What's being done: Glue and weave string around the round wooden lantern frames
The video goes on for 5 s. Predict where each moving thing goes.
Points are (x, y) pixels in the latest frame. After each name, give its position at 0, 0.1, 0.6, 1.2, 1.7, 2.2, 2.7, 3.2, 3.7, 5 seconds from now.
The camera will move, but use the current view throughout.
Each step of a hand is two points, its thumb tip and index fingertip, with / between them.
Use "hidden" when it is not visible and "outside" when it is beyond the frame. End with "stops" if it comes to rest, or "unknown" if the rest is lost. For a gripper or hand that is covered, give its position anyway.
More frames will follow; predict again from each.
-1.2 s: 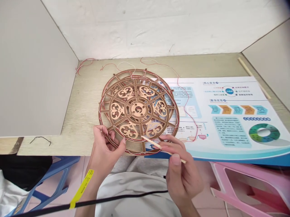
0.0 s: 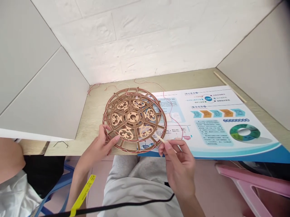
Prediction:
pointed wooden stick: (167, 144) (166, 144) (159, 162) (153, 183) (153, 191) (162, 189) (187, 171) (191, 126) (189, 128) (189, 128)
left hand: (119, 136)/(111, 133) (118, 136)/(110, 135) (139, 154)/(143, 144) (129, 171)/(136, 171) (133, 178)/(140, 182) (130, 181)/(127, 195) (102, 176)/(102, 170) (120, 148)/(123, 135) (122, 151)/(123, 139) (122, 151)/(121, 139)
right hand: (167, 143)/(168, 145) (166, 143)/(167, 145) (159, 160)/(160, 163) (152, 184)/(144, 192) (154, 187)/(148, 207) (164, 182)/(156, 204) (187, 170)/(180, 164) (190, 123)/(190, 125) (140, 145)/(136, 140) (133, 145)/(130, 138)

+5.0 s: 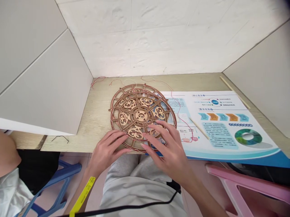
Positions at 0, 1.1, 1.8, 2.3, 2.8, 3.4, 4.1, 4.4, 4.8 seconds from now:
right hand: (144, 143)/(142, 136) (131, 149)/(131, 140) (131, 149)/(130, 140) (132, 149)/(132, 141) (132, 148)/(130, 139) stops

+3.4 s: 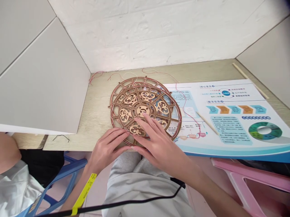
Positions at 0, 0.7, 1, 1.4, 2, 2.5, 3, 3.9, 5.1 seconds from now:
left hand: (130, 147)/(131, 134) (129, 147)/(129, 134) (129, 146)/(129, 134) (127, 146)/(128, 133) (127, 146)/(130, 133) (128, 138)/(132, 132) (129, 133)/(132, 132) (127, 136)/(133, 134) (130, 137)/(133, 134)
right hand: (133, 146)/(132, 135) (133, 146)/(133, 136) (133, 147)/(132, 136) (134, 146)/(132, 136) (136, 146)/(134, 136) (147, 138)/(142, 131) (199, 148)/(194, 140) (135, 144)/(134, 135) (136, 142)/(136, 137)

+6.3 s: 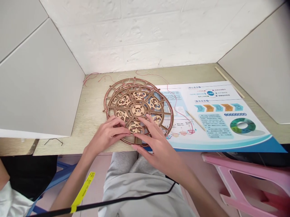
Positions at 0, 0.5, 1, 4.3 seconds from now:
left hand: (128, 134)/(131, 134) (128, 133)/(130, 135) (127, 134)/(130, 136) (121, 131)/(127, 133)
right hand: (134, 144)/(132, 138) (134, 143)/(133, 136) (132, 143)/(132, 138) outside/(270, 143)

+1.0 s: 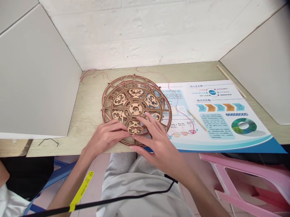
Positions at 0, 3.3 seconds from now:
left hand: (127, 135)/(130, 137) (120, 131)/(127, 133)
right hand: (132, 145)/(132, 138) outside/(277, 146)

